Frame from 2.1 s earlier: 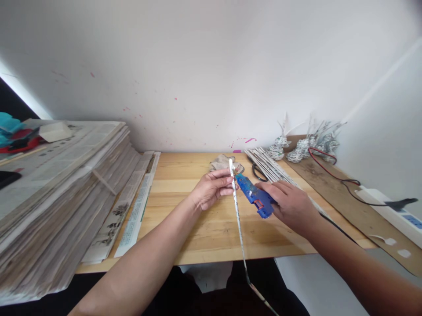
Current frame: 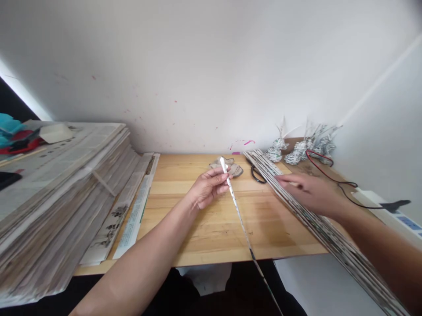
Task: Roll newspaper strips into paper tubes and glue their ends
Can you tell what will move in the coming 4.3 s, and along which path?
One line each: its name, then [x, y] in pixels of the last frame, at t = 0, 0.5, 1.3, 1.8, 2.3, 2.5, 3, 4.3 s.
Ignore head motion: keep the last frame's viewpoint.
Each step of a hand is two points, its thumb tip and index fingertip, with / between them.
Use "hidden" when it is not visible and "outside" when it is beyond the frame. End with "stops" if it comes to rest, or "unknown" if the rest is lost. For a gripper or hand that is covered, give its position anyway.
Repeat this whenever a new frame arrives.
rolled newspaper tube: [247, 235] [243, 231] [246, 230] [248, 228] [251, 226] [253, 226] [256, 230] [249, 229]
left hand: [227, 177]/[229, 169] [227, 176]/[228, 164] [228, 177]/[230, 167] [226, 175]/[228, 166] [221, 170]/[222, 170] [221, 169]/[222, 170] [220, 170]/[219, 166] [193, 159]/[193, 156]
right hand: [284, 184]/[277, 181] [232, 172]/[224, 167] [230, 183]/[221, 169] [227, 184]/[231, 170] [225, 185]/[226, 174] [226, 184]/[224, 174] [228, 184]/[221, 175] [221, 198]/[216, 190]

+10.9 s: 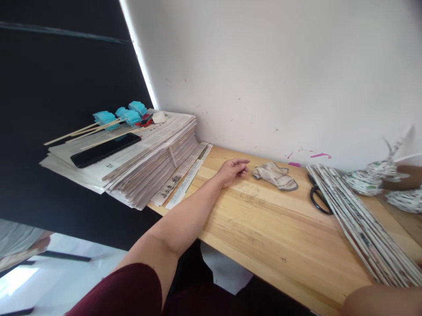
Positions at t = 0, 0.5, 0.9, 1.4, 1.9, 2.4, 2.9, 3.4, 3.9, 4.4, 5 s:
newspaper strip: [189, 177] [193, 175] [202, 187] [227, 200] [230, 213] [237, 238] [240, 241] [245, 245] [244, 241] [235, 243] [241, 234]
left hand: [247, 166]/[250, 162] [200, 173]/[200, 169] [205, 188]/[203, 181] [232, 210]/[235, 199] [241, 259]/[248, 238] [229, 227]/[226, 214] [233, 191]/[227, 191] [238, 192]/[234, 191] [230, 185]/[223, 187] [231, 186]/[223, 183] outside/[246, 280]

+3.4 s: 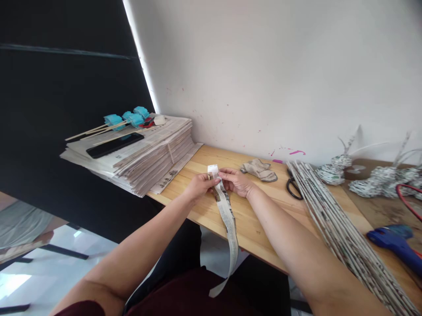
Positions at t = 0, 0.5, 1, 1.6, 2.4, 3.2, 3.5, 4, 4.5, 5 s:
newspaper strip: [229, 224] [228, 221] [220, 222] [225, 212] [222, 213] [212, 216] [201, 213] [200, 214] [199, 211] [199, 210]
left hand: [223, 179]/[221, 180] [216, 174]/[212, 176] [214, 170]/[209, 170] [215, 252]/[221, 234] [216, 270]/[221, 261] [211, 164]/[216, 168] [205, 165]/[209, 168] [206, 169]/[209, 169] stops
right hand: [219, 175]/[218, 174] [219, 172]/[221, 173] [215, 179]/[214, 180] [239, 159]/[237, 155] [238, 160]/[230, 158] [217, 185]/[206, 189] [235, 169]/[230, 165] [241, 177]/[240, 177] [242, 179]/[240, 180] [245, 179]/[244, 178]

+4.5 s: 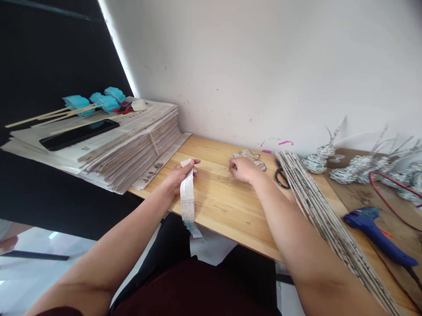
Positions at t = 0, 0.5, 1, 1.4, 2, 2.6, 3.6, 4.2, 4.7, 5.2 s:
newspaper strip: [188, 205] [188, 204] [188, 203] [188, 204] [187, 205] [186, 202] [224, 205] [225, 200] [228, 203] [229, 209]
crumpled beige cloth: [250, 159] [250, 159] [250, 159] [250, 159] [250, 159] [250, 159] [250, 159] [250, 159] [247, 153] [262, 150]
right hand: [232, 170]/[230, 171] [235, 170]/[234, 170] [238, 173]/[236, 172] [236, 171]/[233, 169] [233, 171]/[231, 172] [199, 248]/[196, 245] [242, 152]/[241, 165] [250, 156]/[248, 156] [255, 159]/[256, 165] [276, 152]/[272, 158]

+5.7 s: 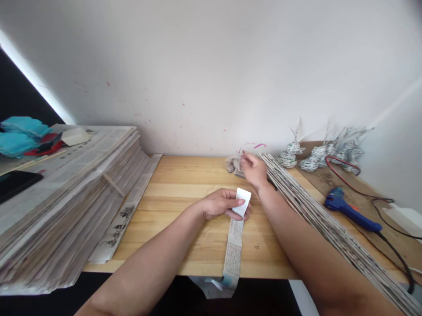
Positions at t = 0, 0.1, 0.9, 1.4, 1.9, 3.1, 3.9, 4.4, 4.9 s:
newspaper strip: [234, 243] [233, 240] [234, 230] [234, 229] [234, 230] [226, 227] stops
left hand: [247, 202]/[250, 206] [245, 198]/[248, 202] [233, 179]/[237, 181] [228, 176]/[235, 176] [230, 178]/[236, 180] [227, 174]/[230, 176] [228, 173]/[230, 178] [229, 173]/[230, 179] [229, 177]/[229, 180]
right hand: [244, 159]/[242, 153] [240, 161]/[238, 155] [237, 166]/[239, 165] [238, 165]/[238, 168] [240, 163]/[237, 158] [228, 170]/[226, 177] [228, 172]/[224, 176] stops

